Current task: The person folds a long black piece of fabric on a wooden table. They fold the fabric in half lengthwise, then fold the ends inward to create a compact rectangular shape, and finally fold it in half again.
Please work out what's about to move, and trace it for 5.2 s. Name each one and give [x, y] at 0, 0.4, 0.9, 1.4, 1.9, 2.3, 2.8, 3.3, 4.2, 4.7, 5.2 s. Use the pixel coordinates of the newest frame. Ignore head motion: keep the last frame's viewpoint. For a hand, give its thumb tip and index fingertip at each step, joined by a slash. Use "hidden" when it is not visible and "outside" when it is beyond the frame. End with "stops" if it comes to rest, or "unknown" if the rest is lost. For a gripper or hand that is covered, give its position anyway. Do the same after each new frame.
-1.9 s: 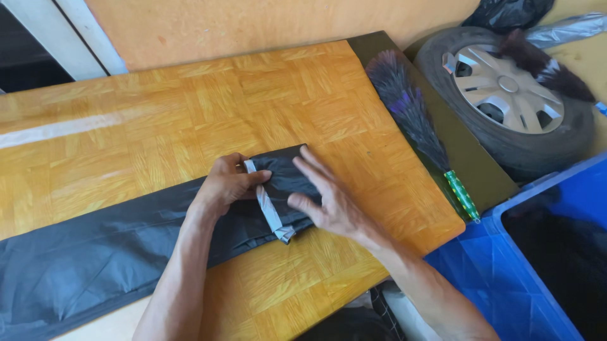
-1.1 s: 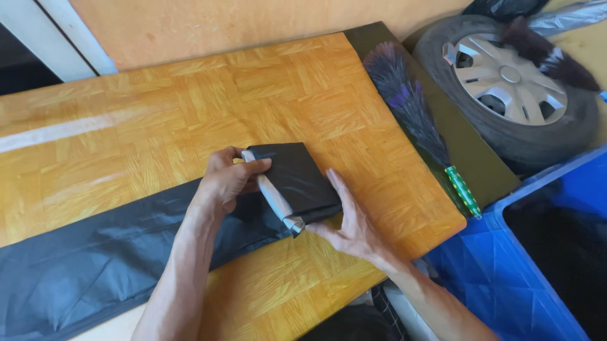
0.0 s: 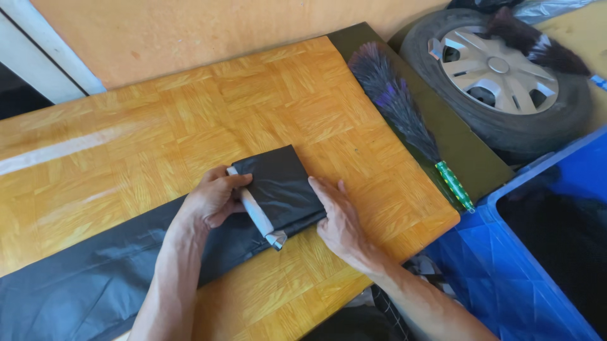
long black fabric with grey stripe: [152, 256] [145, 258] [135, 262] [123, 277] [119, 281] [118, 277] [128, 279] [132, 276] [132, 278] [120, 284] [123, 283]
left hand: [253, 176]/[247, 174] [249, 183]/[241, 177] [251, 176]/[233, 168] [241, 220]/[209, 195] [238, 237]/[227, 222] [239, 230]/[213, 210] [239, 215]/[201, 197] [242, 222]/[228, 189] [237, 223]/[225, 192] [236, 222]/[207, 196] [235, 217]/[223, 195]
right hand: [327, 222]/[310, 179] [310, 229]/[303, 172] [262, 198]/[271, 160] [255, 219]/[263, 165] [250, 224]/[243, 174] [247, 226]/[238, 176] [248, 230]/[239, 179] [264, 176]/[268, 145] [266, 158]/[271, 145] [227, 206]/[211, 182] [226, 205]/[211, 180]

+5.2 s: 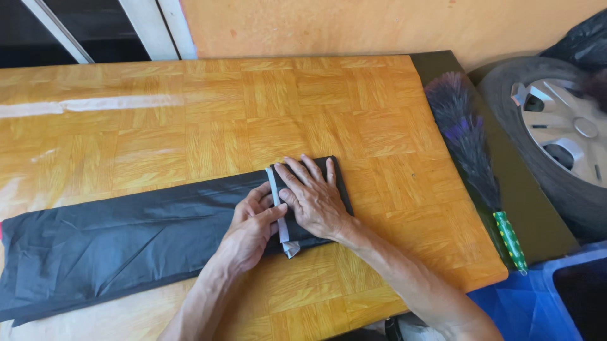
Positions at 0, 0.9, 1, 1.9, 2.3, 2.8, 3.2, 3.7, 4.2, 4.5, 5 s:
long black fabric with grey stripe: [175, 235] [180, 229] [180, 229] [180, 232] [179, 230] [182, 232] [205, 220] [201, 220] [198, 220] [200, 217] [203, 218]
left hand: [288, 206]/[278, 181] [312, 235]/[309, 208] [314, 240]/[311, 212] [334, 264]/[335, 237] [291, 221]/[288, 202] [276, 253]/[278, 215] [290, 249]/[303, 225] [303, 226]/[300, 191] [303, 227]/[302, 183] [303, 226]/[302, 183] [298, 228]/[300, 181]
right hand: [281, 192]/[274, 164] [284, 191]/[277, 165] [285, 192]/[277, 166] [284, 189]/[276, 167] [281, 198]/[276, 169] [288, 200]/[285, 168] [299, 196]/[297, 169] [302, 195]/[298, 163] [304, 197]/[334, 156] [303, 198]/[329, 158] [295, 207]/[306, 169]

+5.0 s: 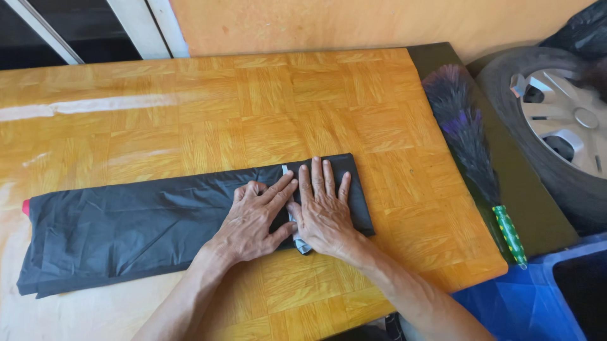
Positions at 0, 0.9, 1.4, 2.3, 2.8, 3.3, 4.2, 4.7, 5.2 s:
left hand: [294, 229]/[296, 182] [293, 230]/[293, 185] [294, 225]/[277, 182] [203, 213]/[169, 184] [196, 238]/[121, 203] [193, 240]/[121, 206] outside outside outside
right hand: [291, 208]/[302, 170] [293, 196]/[304, 161] [291, 196]/[298, 161] [268, 206]/[287, 163] [260, 218]/[286, 163] [260, 224]/[285, 164] [264, 217]/[289, 162] stops

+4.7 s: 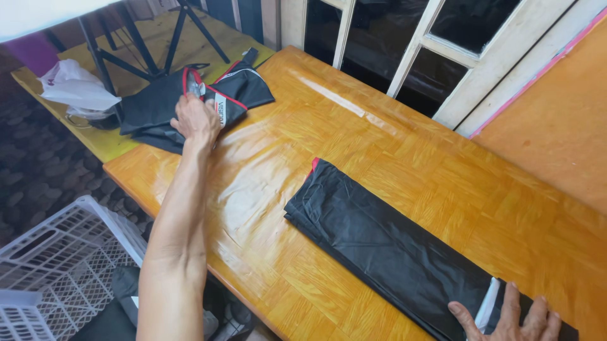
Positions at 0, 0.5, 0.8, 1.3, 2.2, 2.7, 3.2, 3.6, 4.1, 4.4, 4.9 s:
plain black pouch with red zipper: [159, 100] [294, 75] [442, 141] [565, 257] [548, 253] [539, 251] [455, 176] [298, 99] [278, 101] stops
black pouch with VISION label: [175, 128] [175, 128] [175, 128] [175, 128] [175, 128] [175, 128] [175, 128] [175, 128] [177, 115] [180, 80] [330, 100]
left hand: [211, 101]/[195, 98] [284, 68]/[287, 60] [430, 131]/[437, 120] [491, 271]/[526, 253] [480, 255]/[505, 257] [486, 266]/[502, 266] [421, 195]/[433, 186] [296, 130]/[299, 122] [217, 113]/[221, 113] [159, 65]/[169, 59] [314, 58]/[294, 73]
right hand: [448, 304]/[511, 285] [451, 304]/[509, 283] [447, 304]/[509, 285] [460, 309]/[525, 290] [460, 304]/[523, 293] [453, 304]/[515, 290] [450, 308]/[510, 291] [448, 307]/[506, 291] [446, 305]/[506, 289] [447, 306]/[506, 290] [449, 309]/[511, 293]

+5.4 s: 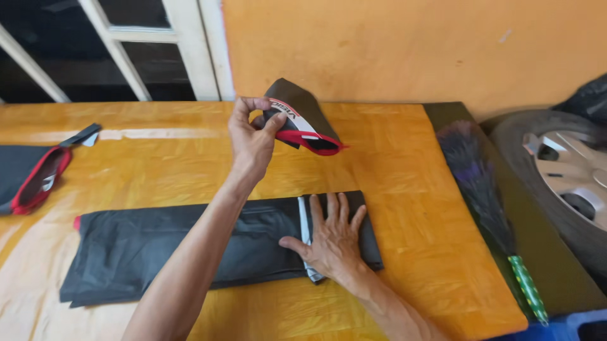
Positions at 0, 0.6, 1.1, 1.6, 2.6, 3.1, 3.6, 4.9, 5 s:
long black fabric with grey stripe: [226, 244] [226, 244] [226, 244] [226, 244] [226, 244] [226, 244] [226, 244] [229, 232] [227, 231]
black pouch with VISION label: [300, 117] [332, 146] [329, 147] [333, 148] [330, 149] [329, 149] [319, 131] stops
left hand: [283, 118]/[267, 112] [300, 169]/[291, 150] [303, 164]/[294, 150] [308, 174]/[309, 154] [302, 176]/[303, 156] [302, 176]/[303, 156] [297, 155]/[286, 132] [308, 210]/[306, 216] [307, 205]/[305, 219]
right hand: [280, 241]/[313, 196] [286, 232]/[318, 187] [286, 231]/[319, 186] [287, 231]/[322, 191] [287, 232]/[320, 193] [288, 231]/[320, 193] [287, 231]/[319, 194] [365, 181]/[359, 178] [370, 172]/[353, 179]

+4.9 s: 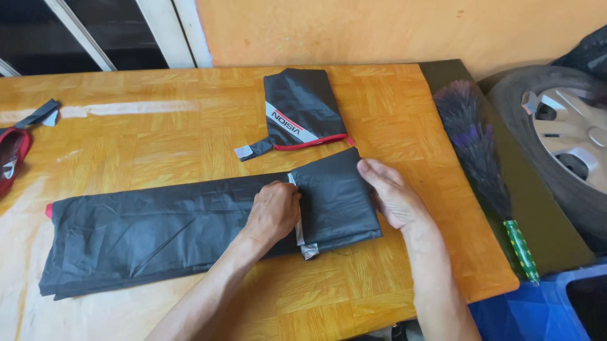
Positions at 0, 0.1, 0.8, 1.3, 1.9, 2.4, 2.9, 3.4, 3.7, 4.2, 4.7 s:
long black fabric with grey stripe: [213, 224] [211, 224] [185, 231] [202, 226] [173, 236] [153, 238] [161, 235] [190, 234] [256, 215] stops
left hand: [298, 193]/[296, 200] [297, 188]/[295, 202] [293, 166]/[290, 211] [283, 218]/[280, 186] [282, 229]/[287, 204] [214, 195]/[227, 175] [235, 186]/[228, 174] [255, 199]/[217, 168] [302, 236]/[301, 202] [306, 234]/[304, 198] [304, 231]/[301, 198]
right hand: [358, 161]/[351, 158] [364, 152]/[345, 159] [321, 261]/[312, 196] [313, 225]/[330, 208] [291, 240]/[315, 200] [297, 252]/[259, 208] [277, 200]/[290, 169] [297, 185]/[302, 166] [350, 172]/[361, 155] [306, 210]/[330, 166] [303, 211]/[325, 166]

